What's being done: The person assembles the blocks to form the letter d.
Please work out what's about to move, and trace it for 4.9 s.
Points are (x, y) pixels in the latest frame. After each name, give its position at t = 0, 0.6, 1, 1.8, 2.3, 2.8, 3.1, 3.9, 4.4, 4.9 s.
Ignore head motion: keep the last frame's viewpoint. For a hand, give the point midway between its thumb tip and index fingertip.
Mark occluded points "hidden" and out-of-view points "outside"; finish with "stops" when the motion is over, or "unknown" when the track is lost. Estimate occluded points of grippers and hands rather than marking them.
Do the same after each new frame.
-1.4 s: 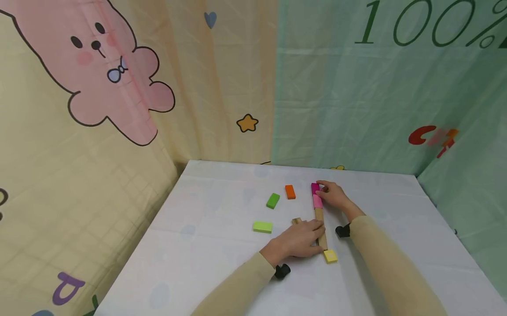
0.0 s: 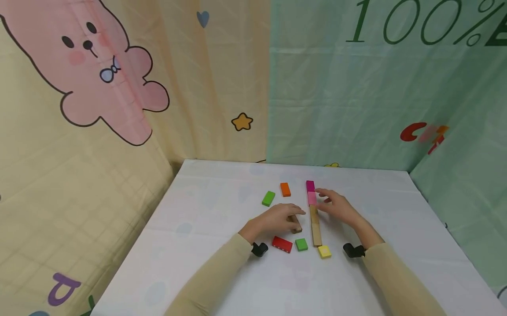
short wooden block: (295, 225) (295, 224) (295, 225) (295, 224) (293, 223) (292, 218) (292, 215) (294, 204) (297, 203) (300, 203)
left hand: (302, 223) (296, 224) (295, 226) (292, 224) (291, 224) (289, 219) (290, 217) (290, 207) (293, 206) (296, 206)
right hand: (315, 198) (313, 217) (312, 224) stops

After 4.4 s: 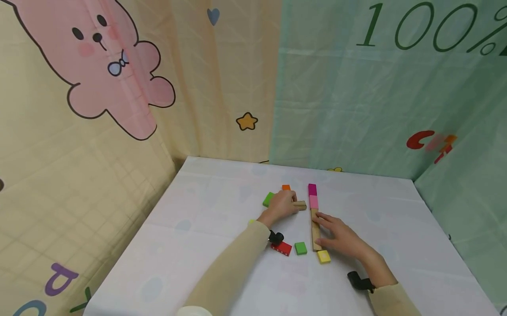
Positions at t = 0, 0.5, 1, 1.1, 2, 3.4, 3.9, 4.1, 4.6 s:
left hand: (295, 208) (298, 208) (300, 208) (300, 208) (301, 208) (287, 192) stops

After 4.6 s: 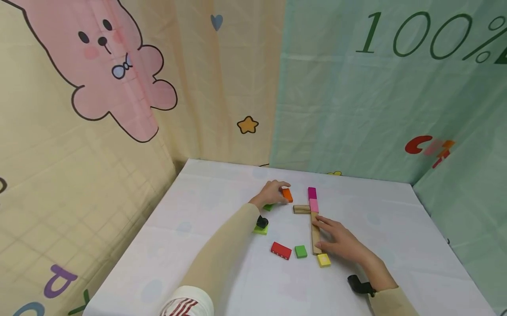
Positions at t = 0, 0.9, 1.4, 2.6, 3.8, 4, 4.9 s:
orange block: (288, 195) (287, 200) (287, 199) (286, 200) (288, 208) stops
left hand: (288, 195) (286, 202) (286, 201) (284, 203) (285, 214) stops

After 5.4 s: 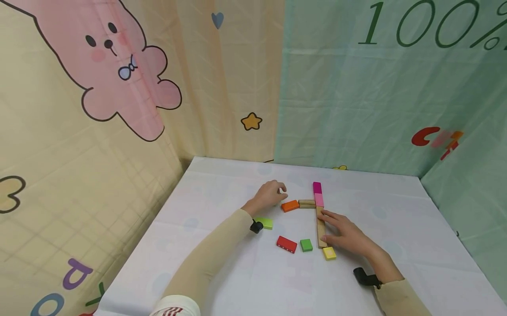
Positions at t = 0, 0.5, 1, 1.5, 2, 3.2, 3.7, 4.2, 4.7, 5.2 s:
left hand: (285, 196) (278, 193) (275, 194) (276, 198) (276, 197) (272, 195) (271, 199) (272, 204) (273, 207) (274, 208)

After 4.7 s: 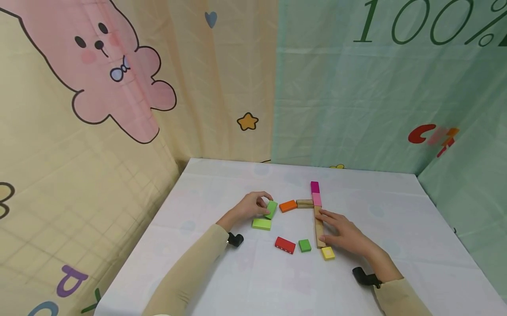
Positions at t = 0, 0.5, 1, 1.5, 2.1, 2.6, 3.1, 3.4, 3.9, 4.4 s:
left hand: (270, 207) (271, 209) (273, 212) (274, 214) (275, 215) (275, 215) (273, 213) (269, 213) (265, 221) (263, 227)

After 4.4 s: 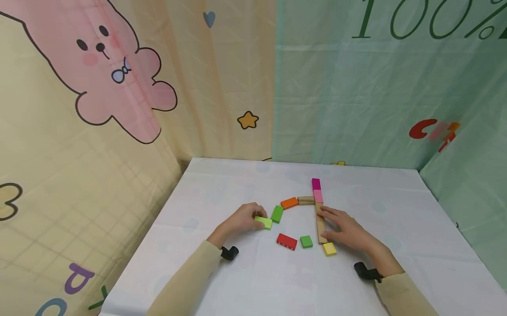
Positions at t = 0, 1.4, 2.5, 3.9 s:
lime green block: (264, 222) (263, 225) (271, 233) (278, 233)
left hand: (264, 224) (264, 222) (270, 229) (275, 236)

